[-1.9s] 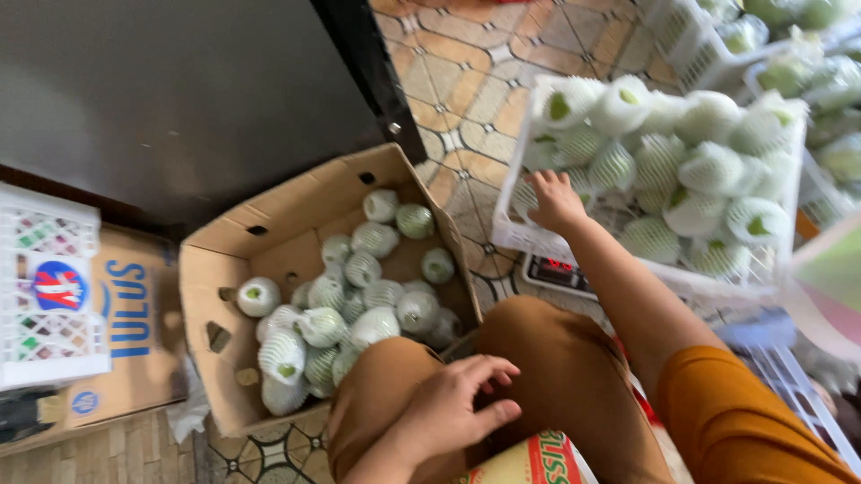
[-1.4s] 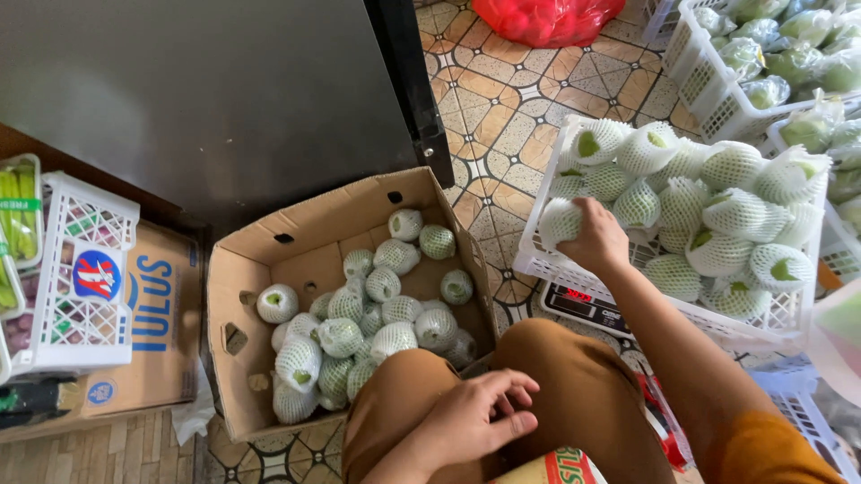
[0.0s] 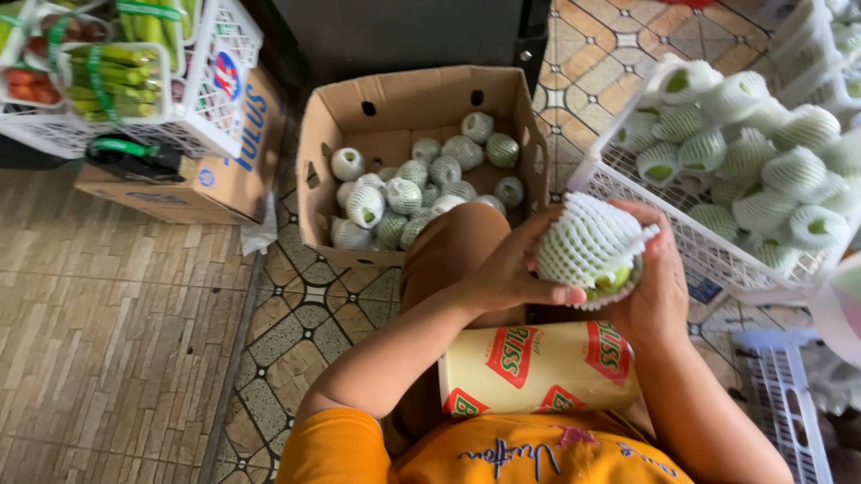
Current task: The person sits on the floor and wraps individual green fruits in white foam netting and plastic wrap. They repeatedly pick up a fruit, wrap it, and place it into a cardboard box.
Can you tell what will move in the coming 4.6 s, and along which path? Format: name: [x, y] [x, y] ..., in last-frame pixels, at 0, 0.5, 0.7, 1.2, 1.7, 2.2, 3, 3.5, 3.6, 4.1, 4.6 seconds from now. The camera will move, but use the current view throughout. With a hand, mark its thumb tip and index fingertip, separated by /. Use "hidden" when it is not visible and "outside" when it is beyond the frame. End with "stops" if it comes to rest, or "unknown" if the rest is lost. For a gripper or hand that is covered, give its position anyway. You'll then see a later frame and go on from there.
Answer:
green fruit in white foam net: [592, 250] [596, 263] [597, 272] [646, 238] [634, 254] [681, 264] [700, 271] [684, 276] [684, 278] [628, 301] [590, 331]
yellow Bliss plastic wrap roll: [538, 368] [538, 368] [538, 368] [553, 355] [535, 390] [522, 398] [527, 399] [517, 383] [515, 379] [523, 383] [533, 391]
left hand: [580, 298]/[582, 216] [576, 301]/[592, 221] [577, 296]/[597, 232] [576, 339]/[556, 240] [534, 394]/[554, 363] [604, 345]/[587, 358] [607, 339]/[610, 339] [557, 383]/[583, 378] [550, 371]/[570, 376] [597, 433]/[574, 414] [615, 431]/[622, 445]
right hand: [662, 236]/[616, 198] [663, 231]/[653, 237] [669, 238]/[659, 241] [655, 272]/[653, 218] [631, 305]/[675, 219] [657, 306]/[703, 229] [676, 284]/[720, 242] [656, 289]/[690, 238] [653, 290]/[688, 240] [597, 329]/[609, 256] [568, 373]/[564, 289]

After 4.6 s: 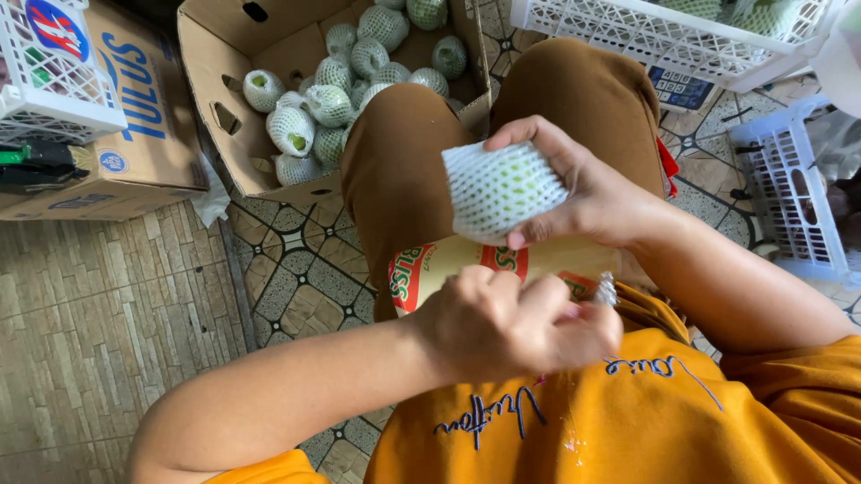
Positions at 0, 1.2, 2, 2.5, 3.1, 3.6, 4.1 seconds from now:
green fruit in white foam net: [504, 192] [476, 225] [499, 216] [545, 237] [541, 211] [535, 184] [539, 173]
red and clear utility knife: hidden hidden hidden hidden hidden [692, 139] [658, 149]
left hand: [567, 294]/[578, 305] [499, 154]/[475, 175] [465, 123]/[472, 193] [578, 326]/[535, 189] [537, 161]/[565, 196] [545, 187]/[525, 145] [546, 163]/[526, 111]
right hand: [517, 245]/[493, 150] [515, 154]/[511, 142] [496, 282]/[470, 179] [506, 304]/[499, 178] [554, 277]/[517, 163] [636, 78]/[592, 24] [660, 157]/[665, 153]

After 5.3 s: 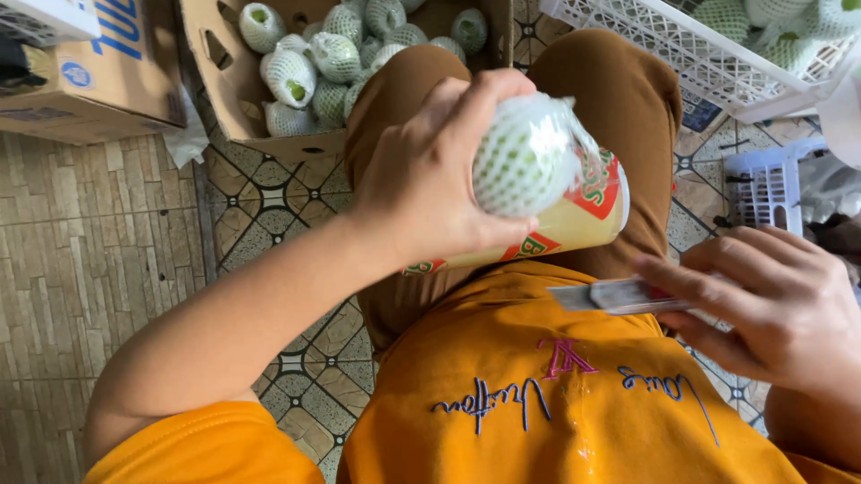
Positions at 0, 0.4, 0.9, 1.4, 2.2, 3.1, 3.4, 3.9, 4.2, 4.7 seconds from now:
green fruit in white foam net: [526, 155] [537, 141] [524, 122] [503, 96] [528, 20] [303, 88] [320, 105] [310, 108] stops
green fruit in white foam net: hidden hidden hidden hidden outside outside outside outside outside [588, 82]
yellow Bliss plastic wrap roll: [518, 222] [518, 222] [518, 222] [518, 222] [518, 222] [518, 222] [518, 222] [518, 189] [498, 215] [519, 260]
red and clear utility knife: [619, 296] [650, 214] [508, 245] [558, 216] outside [665, 155] [662, 133] [662, 133] hidden hidden
left hand: [524, 229]/[519, 94] [532, 219]/[539, 78] [533, 211]/[525, 52] [532, 200]/[493, 9] [542, 8]/[542, 19] [330, 104]/[286, 62] [346, 99]/[304, 77] [487, 188]/[488, 158] [531, 245]/[530, 156] [589, 81]/[576, 17]
right hand: [659, 314]/[637, 263] [654, 219]/[617, 177] [555, 270]/[515, 226] [608, 258]/[531, 195] [508, 88]/[608, 18] [654, 179]/[675, 156] outside outside outside [589, 162]/[605, 16]

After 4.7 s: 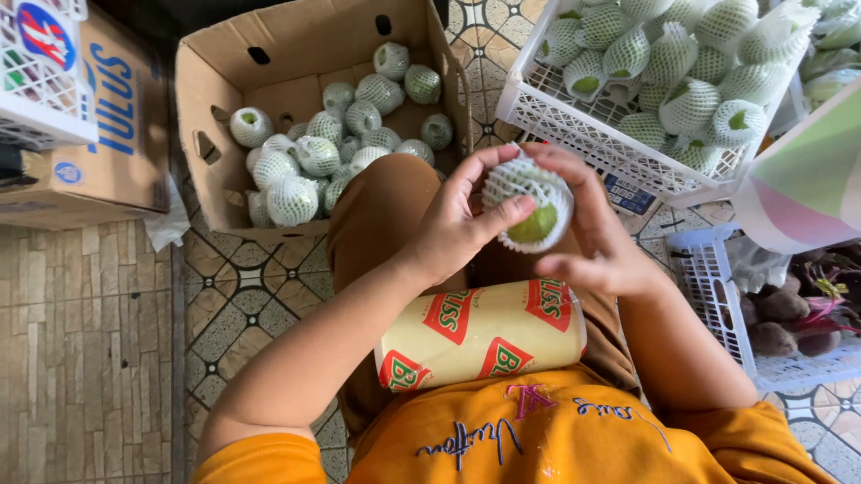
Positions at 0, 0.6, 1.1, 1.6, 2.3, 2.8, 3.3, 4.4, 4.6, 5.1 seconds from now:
green fruit in white foam net: [527, 204] [497, 200] [520, 178] [519, 194] [534, 218] [572, 205] [607, 223] [517, 269] [513, 268] [503, 277]
yellow Bliss plastic wrap roll: [480, 333] [480, 333] [480, 333] [480, 333] [480, 333] [486, 342] [491, 355] stops
left hand: [529, 201]/[516, 149] [474, 187]/[458, 166] [517, 226]/[480, 153] [515, 251]/[476, 164] [499, 235]/[515, 182] [503, 404]/[512, 293] [446, 363]/[431, 341] [424, 364]/[418, 363] [423, 386]/[425, 386] [476, 361]/[464, 362]
right hand: [532, 273]/[533, 161] [502, 248]/[518, 183] [534, 230]/[569, 173] [530, 247]/[573, 167] [542, 284]/[530, 168] [568, 239]/[583, 165] [607, 256]/[624, 186] [508, 311]/[515, 230] [502, 302]/[508, 229] [507, 300]/[492, 235]

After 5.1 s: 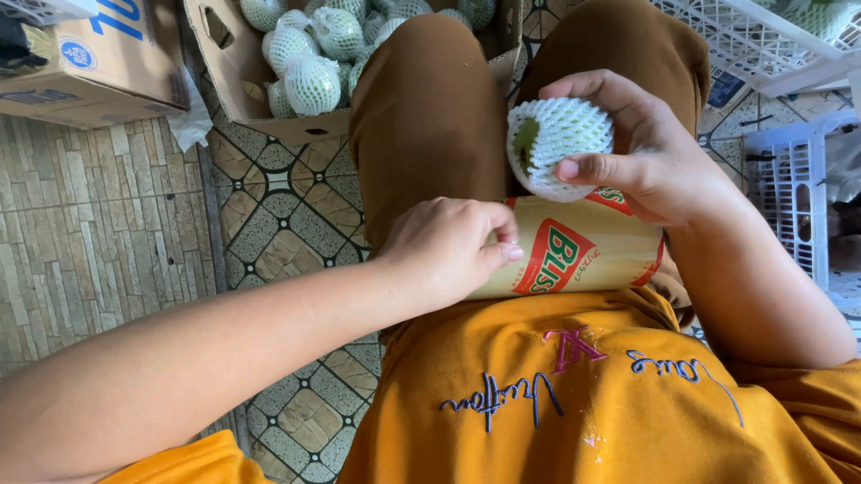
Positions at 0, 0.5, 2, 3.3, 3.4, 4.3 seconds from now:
green fruit in white foam net: [560, 148] [582, 209] [613, 226] [554, 204] [546, 209] [562, 224]
left hand: [518, 251]/[504, 253] [515, 249]/[507, 246] [564, 277]/[546, 262] [574, 311]/[606, 305] [590, 307]/[607, 301] [566, 270]/[565, 276]
right hand: [563, 174]/[548, 97] [642, 237]/[533, 212] [680, 272]/[582, 213] [554, 257]/[537, 169] [541, 263]/[528, 176] [613, 208]/[587, 204]

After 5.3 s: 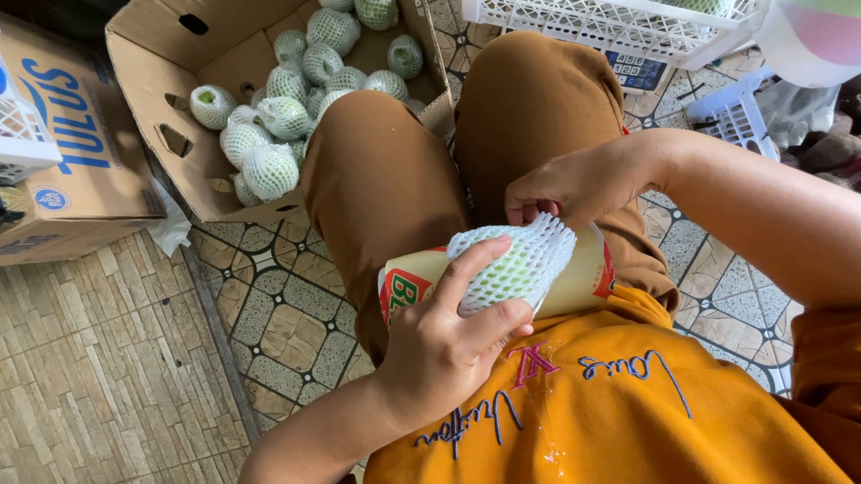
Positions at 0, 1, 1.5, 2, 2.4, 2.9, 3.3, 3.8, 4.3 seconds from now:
green fruit in white foam net: [507, 268] [508, 265] [507, 262] [510, 265] [510, 264] [509, 265] [508, 263] [503, 253] [514, 250]
left hand: [528, 310]/[520, 319] [527, 307]/[520, 314] [524, 301]/[516, 310] [527, 309]/[520, 318] [527, 307]/[520, 317] [525, 307]/[518, 317] [524, 310]/[519, 319] [517, 291]/[512, 307] [518, 300]/[517, 301]
right hand: [557, 243]/[528, 238] [545, 211]/[538, 225] [554, 215]/[525, 219] [574, 227]/[547, 230] [568, 227]/[535, 226] [560, 204]/[556, 221] [553, 200]/[558, 214] [623, 218]/[618, 237] [578, 307]/[565, 297]

